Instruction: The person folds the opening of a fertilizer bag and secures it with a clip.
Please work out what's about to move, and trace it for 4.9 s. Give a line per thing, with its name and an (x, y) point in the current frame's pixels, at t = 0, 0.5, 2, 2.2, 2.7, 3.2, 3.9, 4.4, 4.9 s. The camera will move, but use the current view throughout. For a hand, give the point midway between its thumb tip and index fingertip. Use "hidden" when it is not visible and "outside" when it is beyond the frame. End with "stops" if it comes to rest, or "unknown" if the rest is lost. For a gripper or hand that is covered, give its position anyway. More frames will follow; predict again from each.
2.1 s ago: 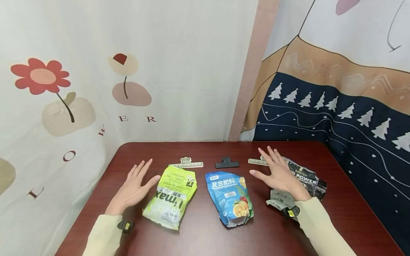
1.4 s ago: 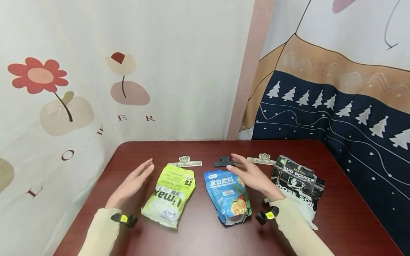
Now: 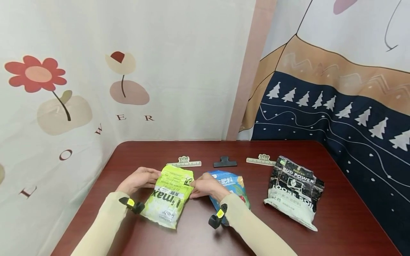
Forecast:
lime green fertilizer bag: (168, 196) (170, 196) (169, 187) (171, 186) (173, 184) (174, 184) (174, 184) (174, 185) (174, 188)
left hand: (155, 176) (155, 177) (142, 172) (141, 174) (143, 176) (141, 176) (146, 173) (147, 176) (148, 179)
right hand: (185, 187) (184, 189) (180, 175) (182, 175) (185, 176) (187, 176) (182, 173) (182, 176) (182, 178)

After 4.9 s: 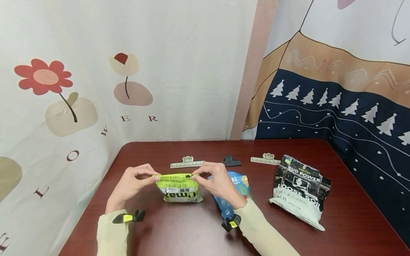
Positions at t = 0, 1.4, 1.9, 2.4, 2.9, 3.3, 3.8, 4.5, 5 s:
left hand: (152, 179) (168, 181) (168, 183) (162, 183) (160, 184) (159, 183) (154, 183) (149, 183) (149, 182)
right hand: (186, 178) (171, 182) (170, 184) (176, 183) (178, 183) (178, 183) (183, 182) (186, 181) (186, 181)

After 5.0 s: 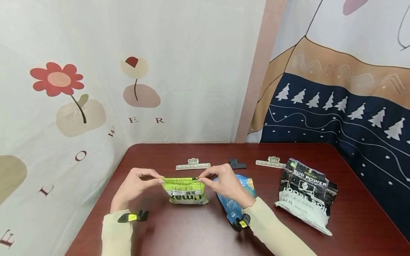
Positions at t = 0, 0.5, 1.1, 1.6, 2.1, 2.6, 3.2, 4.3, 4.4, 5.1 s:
right hand: (193, 181) (194, 172) (190, 163) (190, 159) (189, 160) (189, 163) (186, 162) (188, 161) stops

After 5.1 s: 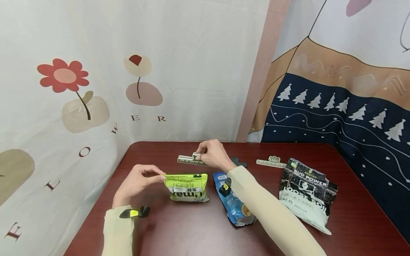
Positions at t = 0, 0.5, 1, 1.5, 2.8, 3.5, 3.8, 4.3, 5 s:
wide white bag clip: (193, 160) (193, 161) (191, 165) (188, 171) (181, 175) (180, 174) (182, 174) (183, 174) (185, 172)
right hand: (190, 157) (190, 158) (190, 160) (186, 167) (178, 173) (174, 174) (175, 175) (191, 178) (198, 176)

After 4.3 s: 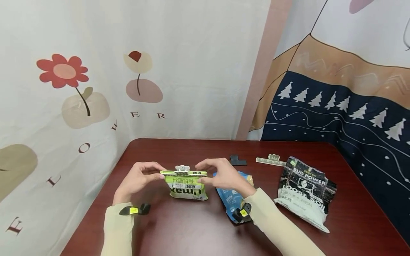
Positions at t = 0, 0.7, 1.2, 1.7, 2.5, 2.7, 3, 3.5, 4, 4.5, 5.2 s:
wide white bag clip: (183, 171) (187, 170) (188, 167) (188, 169) (189, 171) stops
blue fertilizer bag: (234, 198) (234, 198) (234, 198) (234, 198) (234, 198) (234, 198) (234, 198) (234, 198) (234, 198) (244, 195) (243, 195)
left hand: (158, 175) (159, 170) (161, 169) (162, 171) (165, 174) (164, 172) (164, 165) (182, 158) (206, 165) (211, 177) (211, 180)
right hand: (191, 176) (197, 173) (197, 172) (195, 174) (196, 177) (196, 175) (200, 169) (223, 162) (242, 166) (244, 174) (245, 174)

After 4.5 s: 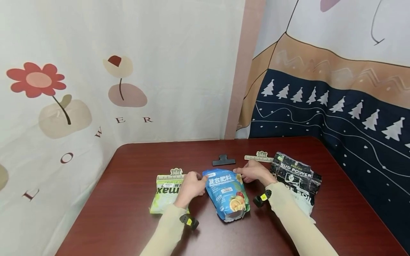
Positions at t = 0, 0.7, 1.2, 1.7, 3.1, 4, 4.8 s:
blue fertilizer bag: (227, 194) (227, 194) (227, 193) (228, 190) (226, 181) stops
left hand: (200, 179) (201, 181) (203, 181) (204, 175) (202, 168) (199, 169) (204, 170)
right hand: (233, 173) (234, 173) (234, 177) (234, 171) (242, 166) (243, 168) (237, 169)

